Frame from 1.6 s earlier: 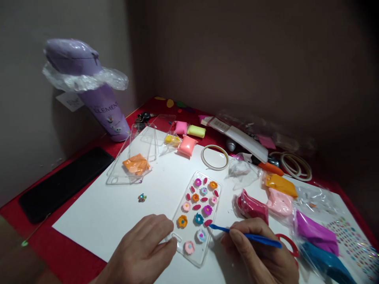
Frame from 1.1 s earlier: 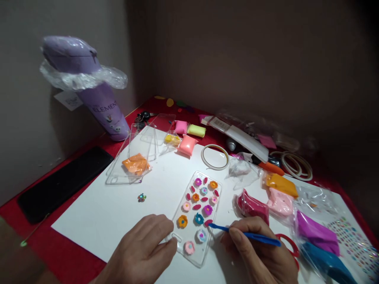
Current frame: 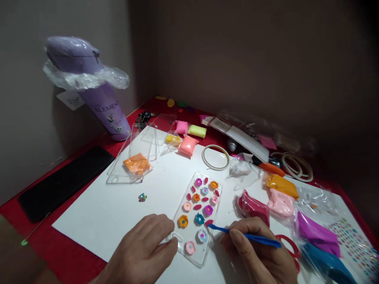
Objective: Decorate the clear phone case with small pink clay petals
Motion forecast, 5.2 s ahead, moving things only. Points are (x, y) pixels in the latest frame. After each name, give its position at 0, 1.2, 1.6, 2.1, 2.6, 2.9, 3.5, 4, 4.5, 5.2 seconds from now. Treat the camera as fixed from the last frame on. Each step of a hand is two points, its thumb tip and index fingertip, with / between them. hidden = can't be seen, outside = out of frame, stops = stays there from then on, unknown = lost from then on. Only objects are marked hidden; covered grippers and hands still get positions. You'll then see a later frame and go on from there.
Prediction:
blue plastic sculpting tool: (245, 235) (245, 227) (245, 227) (244, 229) (243, 229) (243, 231) (246, 229) (248, 227) (247, 228) (245, 228)
right hand: (234, 233)/(230, 241) (235, 222)/(233, 233) (235, 222)/(233, 235) (233, 225)/(231, 237) (232, 224)/(231, 237) (234, 227)/(232, 240) (234, 221)/(234, 237) (236, 218)/(236, 232) (237, 220)/(236, 233) (234, 221)/(233, 234)

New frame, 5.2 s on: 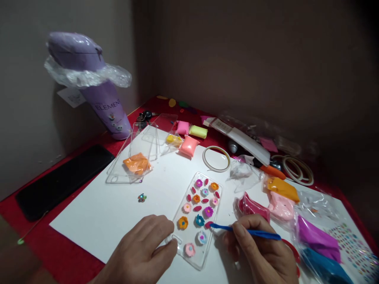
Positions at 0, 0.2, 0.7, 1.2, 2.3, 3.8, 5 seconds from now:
blue plastic sculpting tool: (246, 231) (244, 234) (244, 233) (242, 232) (249, 232) (256, 231) (233, 228)
right hand: (235, 224)/(233, 237) (233, 226)/(232, 239) (232, 228)/(231, 242) (231, 225)/(231, 239) (237, 226)/(236, 233) (232, 227)/(231, 225) (222, 224)/(218, 229)

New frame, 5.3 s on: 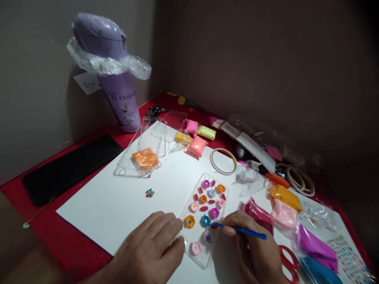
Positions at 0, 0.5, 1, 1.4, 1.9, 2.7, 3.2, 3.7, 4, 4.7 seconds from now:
blue plastic sculpting tool: (239, 230) (241, 231) (244, 232) (243, 229) (240, 228) (265, 231) (249, 246) (252, 243) (248, 243) (249, 244)
left hand: (176, 238)/(184, 242) (183, 243)/(186, 243) (175, 240)/(183, 246) (175, 239)/(182, 244) (175, 239)/(183, 243) (179, 243)/(184, 245) (177, 239)/(183, 244) stops
right hand: (227, 227)/(223, 231) (229, 229)/(225, 233) (231, 228)/(226, 232) (230, 227)/(225, 231) (229, 227)/(224, 233) (251, 231)/(245, 227) (239, 243)/(235, 252) (240, 241)/(234, 247) (240, 243)/(232, 249) (237, 242)/(233, 252)

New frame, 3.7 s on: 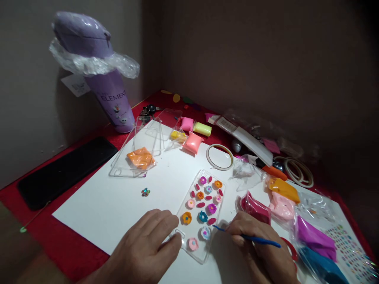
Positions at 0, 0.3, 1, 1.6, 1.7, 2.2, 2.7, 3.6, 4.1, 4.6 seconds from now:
blue plastic sculpting tool: (246, 237) (243, 237) (243, 238) (247, 239) (245, 236) (239, 232) (241, 231) (240, 231) stops
right hand: (235, 235)/(229, 242) (235, 237)/(226, 244) (232, 237)/(227, 246) (233, 236)/(228, 240) (232, 232)/(227, 234) (226, 231)/(222, 231) (227, 228)/(222, 229) (227, 228)/(221, 232) (226, 228)/(220, 231) (227, 230)/(221, 234)

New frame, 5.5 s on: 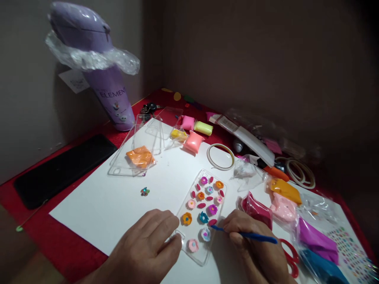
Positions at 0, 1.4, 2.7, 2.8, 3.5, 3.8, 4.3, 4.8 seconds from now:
blue plastic sculpting tool: (244, 234) (246, 225) (245, 222) (246, 224) (242, 214) (242, 212) stops
left hand: (176, 246)/(180, 243) (174, 236)/(183, 237) (173, 237)/(181, 236) (173, 240)/(181, 237) (176, 233)/(183, 237) stops
right hand: (235, 236)/(228, 239) (239, 229)/(234, 228) (238, 224)/(233, 228) (238, 224)/(234, 225) (237, 211)/(232, 219) (238, 210)/(233, 220) (238, 207)/(235, 219) (239, 206)/(238, 220)

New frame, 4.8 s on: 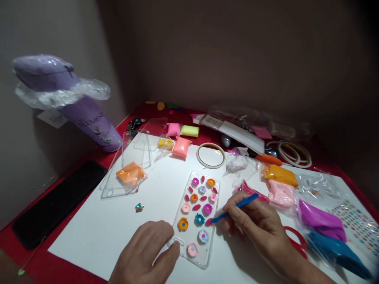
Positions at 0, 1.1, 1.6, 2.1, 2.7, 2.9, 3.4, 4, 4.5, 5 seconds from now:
left hand: (169, 246)/(177, 248) (168, 249)/(177, 248) (166, 250)/(177, 248) (165, 250)/(176, 247) (166, 250)/(177, 247) (167, 252)/(176, 248) (167, 251)/(177, 247) (178, 266)/(178, 246) (169, 254)/(178, 249) (167, 250)/(177, 246)

